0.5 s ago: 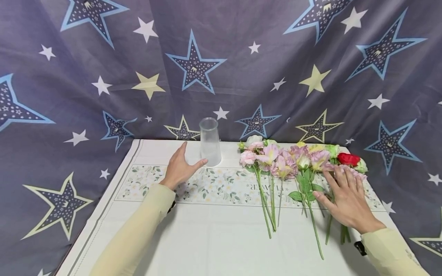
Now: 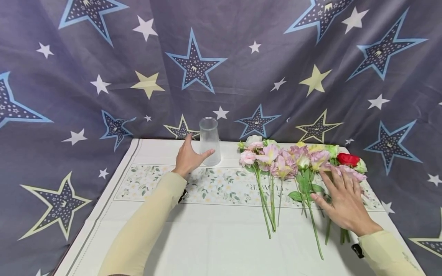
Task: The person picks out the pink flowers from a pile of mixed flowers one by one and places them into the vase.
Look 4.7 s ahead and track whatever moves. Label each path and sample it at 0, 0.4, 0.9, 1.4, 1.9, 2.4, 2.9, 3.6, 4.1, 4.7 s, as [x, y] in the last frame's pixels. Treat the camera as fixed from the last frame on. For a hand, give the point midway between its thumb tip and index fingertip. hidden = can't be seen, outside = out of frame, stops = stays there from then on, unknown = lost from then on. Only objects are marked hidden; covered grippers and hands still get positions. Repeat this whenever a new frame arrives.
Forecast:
clear glass vase: [210, 143] [210, 143] [210, 142] [210, 141] [209, 143] [209, 147] [210, 152] [210, 158] [210, 164] [211, 165]
left hand: [197, 140] [199, 137] [205, 134] [205, 134] [205, 136] [205, 140] [206, 144] [206, 151] [206, 157] [207, 159]

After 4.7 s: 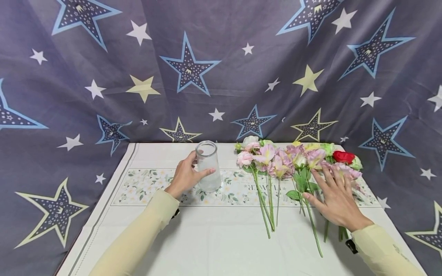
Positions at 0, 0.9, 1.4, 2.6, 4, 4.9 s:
left hand: [204, 161] [204, 161] [200, 162] [199, 188] [219, 201] [224, 206]
right hand: [302, 180] [300, 180] [299, 181] [290, 187] [260, 201] [258, 206]

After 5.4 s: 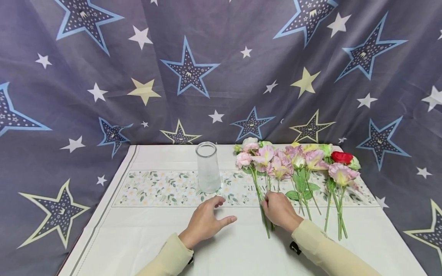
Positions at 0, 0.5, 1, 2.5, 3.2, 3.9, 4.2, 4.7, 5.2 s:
light pink peony sprig with bud: [250, 169] [250, 166] [248, 159] [244, 159] [239, 160] [229, 153] [222, 147] [204, 133] [188, 116]
left hand: [225, 208] [226, 208] [227, 209] [241, 200] [242, 196] [234, 187] [227, 179] [214, 162] [201, 145]
right hand: [259, 203] [257, 201] [256, 198] [242, 214] [239, 217] [241, 212] [243, 211] [250, 207] [252, 207]

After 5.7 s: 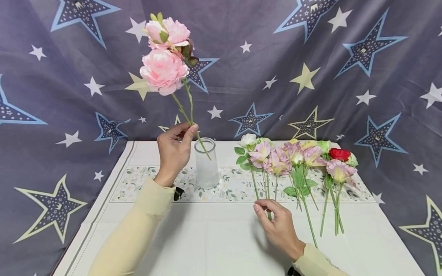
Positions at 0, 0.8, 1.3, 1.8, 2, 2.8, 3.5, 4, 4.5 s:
light pink peony sprig with bud: [175, 96] [182, 108] [190, 115] [198, 123] [199, 124] [208, 135] stops
left hand: [192, 126] [194, 130] [196, 137] [199, 146] [198, 146] [193, 157] [198, 171] [204, 181] [213, 191]
right hand: [249, 202] [249, 204] [249, 204] [248, 205] [247, 205] [248, 204] [253, 201] [260, 197] [261, 196]

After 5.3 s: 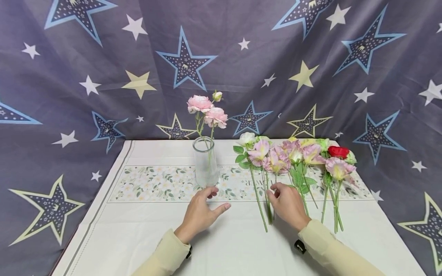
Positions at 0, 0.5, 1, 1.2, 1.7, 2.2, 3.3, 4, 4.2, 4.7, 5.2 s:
pink and yellow ruffled flower: [261, 161] [261, 161] [261, 161] [261, 161] [261, 161] [260, 160] [261, 152] [255, 154] [253, 155] [249, 158] [244, 161]
left hand: [219, 197] [221, 199] [221, 201] [221, 201] [222, 202] [222, 201] [223, 201] [226, 201] [226, 201] [230, 200] [234, 198]
right hand: [262, 190] [262, 191] [260, 198] [261, 199] [264, 199] [264, 198] [260, 194] [254, 202] [252, 204] [247, 209] [242, 213]

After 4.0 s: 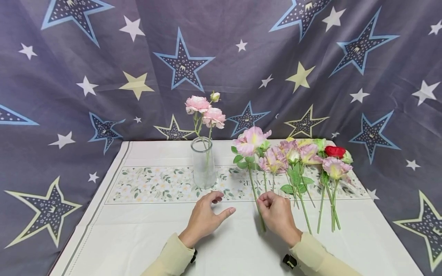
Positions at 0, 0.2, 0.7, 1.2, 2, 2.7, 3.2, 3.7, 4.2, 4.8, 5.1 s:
pink and yellow ruffled flower: [253, 154] [251, 155] [247, 158] [242, 161] [236, 165] [231, 166] [223, 159] [208, 149] [189, 127] [171, 99] [158, 90]
left hand: [224, 201] [224, 201] [228, 200] [233, 198] [237, 195] [237, 195] [230, 191] [218, 179] [201, 158] [190, 131] [182, 121]
right hand: [252, 201] [250, 204] [245, 208] [240, 213] [236, 217] [236, 217] [239, 209] [242, 205] [244, 203] stops

